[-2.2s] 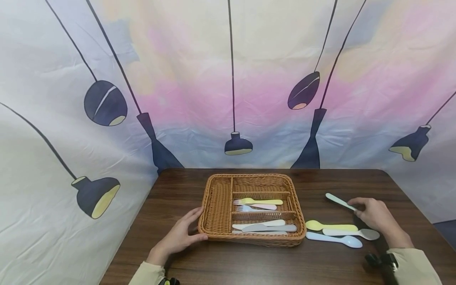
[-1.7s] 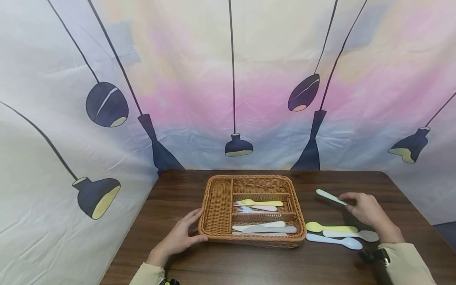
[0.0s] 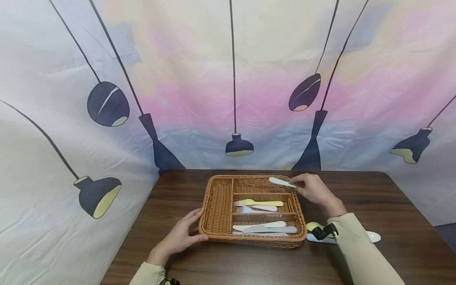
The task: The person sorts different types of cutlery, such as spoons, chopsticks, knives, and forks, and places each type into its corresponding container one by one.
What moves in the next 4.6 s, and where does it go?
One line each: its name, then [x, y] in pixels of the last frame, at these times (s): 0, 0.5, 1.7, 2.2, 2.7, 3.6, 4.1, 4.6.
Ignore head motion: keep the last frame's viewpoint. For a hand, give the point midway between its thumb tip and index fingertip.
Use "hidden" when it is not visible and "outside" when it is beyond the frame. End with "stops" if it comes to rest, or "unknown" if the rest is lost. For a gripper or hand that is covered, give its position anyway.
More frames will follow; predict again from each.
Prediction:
mint green plastic spoon: [289, 184] [278, 181] [258, 193] stops
right hand: [288, 186] [275, 183] [259, 183] [260, 182] [268, 183] [289, 188] [301, 198] [312, 214]

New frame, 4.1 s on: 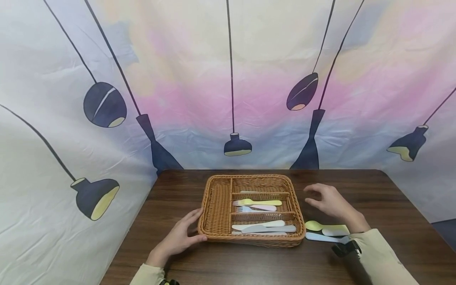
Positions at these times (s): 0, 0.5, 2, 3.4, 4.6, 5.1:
yellow plastic spoon: [329, 227] [329, 227] [323, 227] [321, 216] [310, 195] [303, 189]
right hand: [300, 197] [311, 213] [309, 228] [307, 216] [295, 195] [289, 189]

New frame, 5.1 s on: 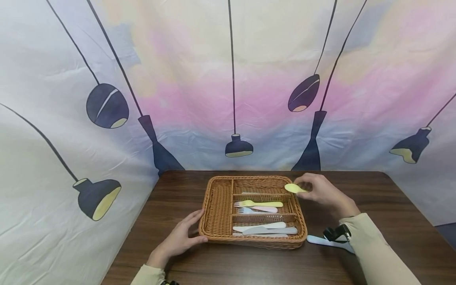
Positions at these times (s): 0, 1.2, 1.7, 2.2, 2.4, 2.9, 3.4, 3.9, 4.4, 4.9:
yellow plastic spoon: [304, 191] [285, 184] [278, 182] [271, 180] [268, 180] [263, 180] [259, 190] stops
right hand: [290, 191] [272, 183] [264, 181] [258, 179] [255, 179] [251, 179] [251, 178] [253, 179] [263, 180] [276, 184]

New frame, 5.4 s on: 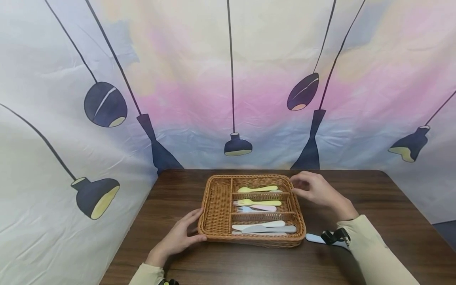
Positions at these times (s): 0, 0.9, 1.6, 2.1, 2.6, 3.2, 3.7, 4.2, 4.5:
light blue plastic spoon: [333, 242] [333, 242] [333, 242] [333, 242] [333, 242] [333, 242] [321, 241] stops
white plastic spoon: [362, 239] [362, 239] [362, 239] [362, 239] [362, 239] [362, 239] [362, 239] [362, 239] [373, 240]
right hand: [286, 187] [305, 200] [313, 211] [313, 221] [310, 227] [309, 231] [309, 234] stops

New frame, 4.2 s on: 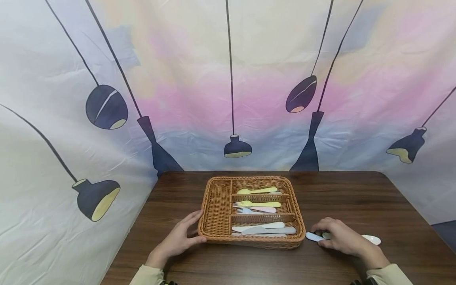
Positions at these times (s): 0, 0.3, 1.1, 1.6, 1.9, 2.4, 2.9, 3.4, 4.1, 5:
light blue plastic spoon: [319, 238] [320, 238] [322, 229] [321, 221] [318, 215] [309, 203] [298, 194] [288, 186] [274, 181] [258, 180]
white plastic spoon: [370, 239] [369, 237] [366, 230] [357, 223] stops
right hand: [308, 238] [310, 238] [312, 229] [310, 220] [306, 213] [297, 202] [285, 194] [275, 186] [262, 181] [247, 180]

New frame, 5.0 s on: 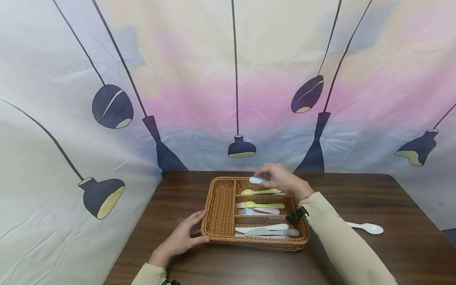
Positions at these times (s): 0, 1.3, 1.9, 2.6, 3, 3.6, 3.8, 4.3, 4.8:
light blue plastic spoon: [262, 181] [268, 192] stops
right hand: [251, 181] [249, 181] [252, 180] [265, 182] [278, 185] [297, 191] [302, 193] [312, 198] [326, 204]

